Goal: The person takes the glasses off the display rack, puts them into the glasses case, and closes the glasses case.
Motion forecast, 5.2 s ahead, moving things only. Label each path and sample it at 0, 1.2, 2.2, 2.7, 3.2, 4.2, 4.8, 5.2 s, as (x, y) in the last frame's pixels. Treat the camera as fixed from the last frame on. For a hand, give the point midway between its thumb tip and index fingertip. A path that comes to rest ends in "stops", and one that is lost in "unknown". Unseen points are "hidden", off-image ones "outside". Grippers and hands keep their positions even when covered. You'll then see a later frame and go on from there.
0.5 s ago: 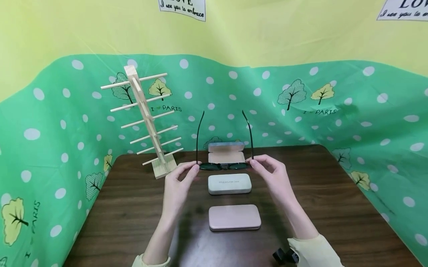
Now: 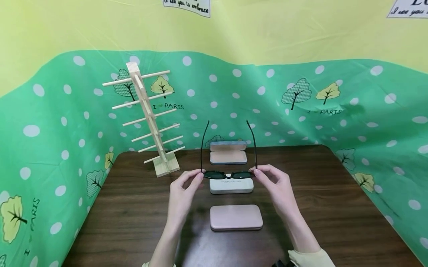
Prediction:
black sunglasses: (229, 175) (231, 184) stops
left hand: (209, 174) (213, 182) (211, 177) (213, 178) (214, 179) (215, 181) stops
right hand: (261, 171) (263, 179) stops

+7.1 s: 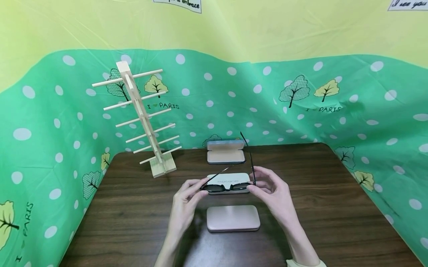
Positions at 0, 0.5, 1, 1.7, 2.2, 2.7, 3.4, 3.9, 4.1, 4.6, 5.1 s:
right hand: (258, 178) (257, 177) (258, 177) (257, 177) (255, 179) (254, 182) (253, 185) (253, 186) (252, 186) (255, 185) (257, 182)

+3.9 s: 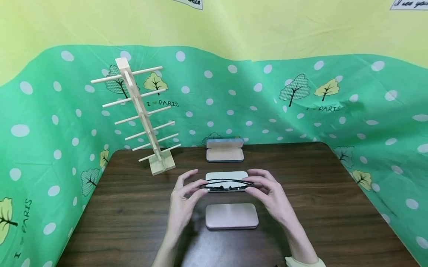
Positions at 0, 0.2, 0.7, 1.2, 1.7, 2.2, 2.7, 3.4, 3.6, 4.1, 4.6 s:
black sunglasses: (227, 187) (228, 187) (227, 185) (228, 183) (228, 179) (229, 172) (226, 166) (225, 156) stops
left hand: (214, 187) (213, 187) (212, 185) (213, 181) (213, 175) (213, 167) (212, 162) (213, 151) stops
right hand: (252, 185) (252, 185) (254, 183) (256, 180) (258, 175) (257, 166) (253, 161) (251, 152) (250, 150) (248, 149) (247, 149)

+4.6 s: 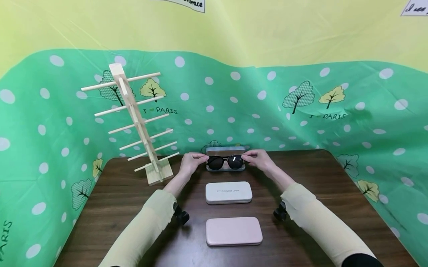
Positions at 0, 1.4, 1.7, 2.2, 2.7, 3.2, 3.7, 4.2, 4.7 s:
left hand: (214, 157) (215, 158) (215, 158) (214, 159) (213, 157) (214, 150) stops

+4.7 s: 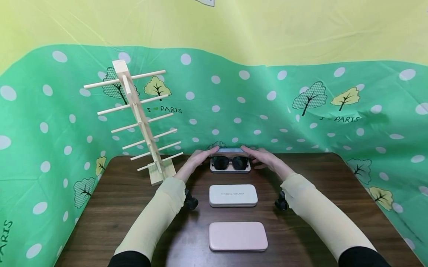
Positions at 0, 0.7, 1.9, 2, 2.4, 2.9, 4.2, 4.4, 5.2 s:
left hand: (220, 150) (221, 151) (221, 155) (221, 156) (221, 156) (220, 157) (221, 163) (220, 163) (220, 168)
right hand: (253, 151) (253, 151) (253, 156) (253, 156) (254, 156) (253, 158) (252, 163) (253, 163) (257, 166)

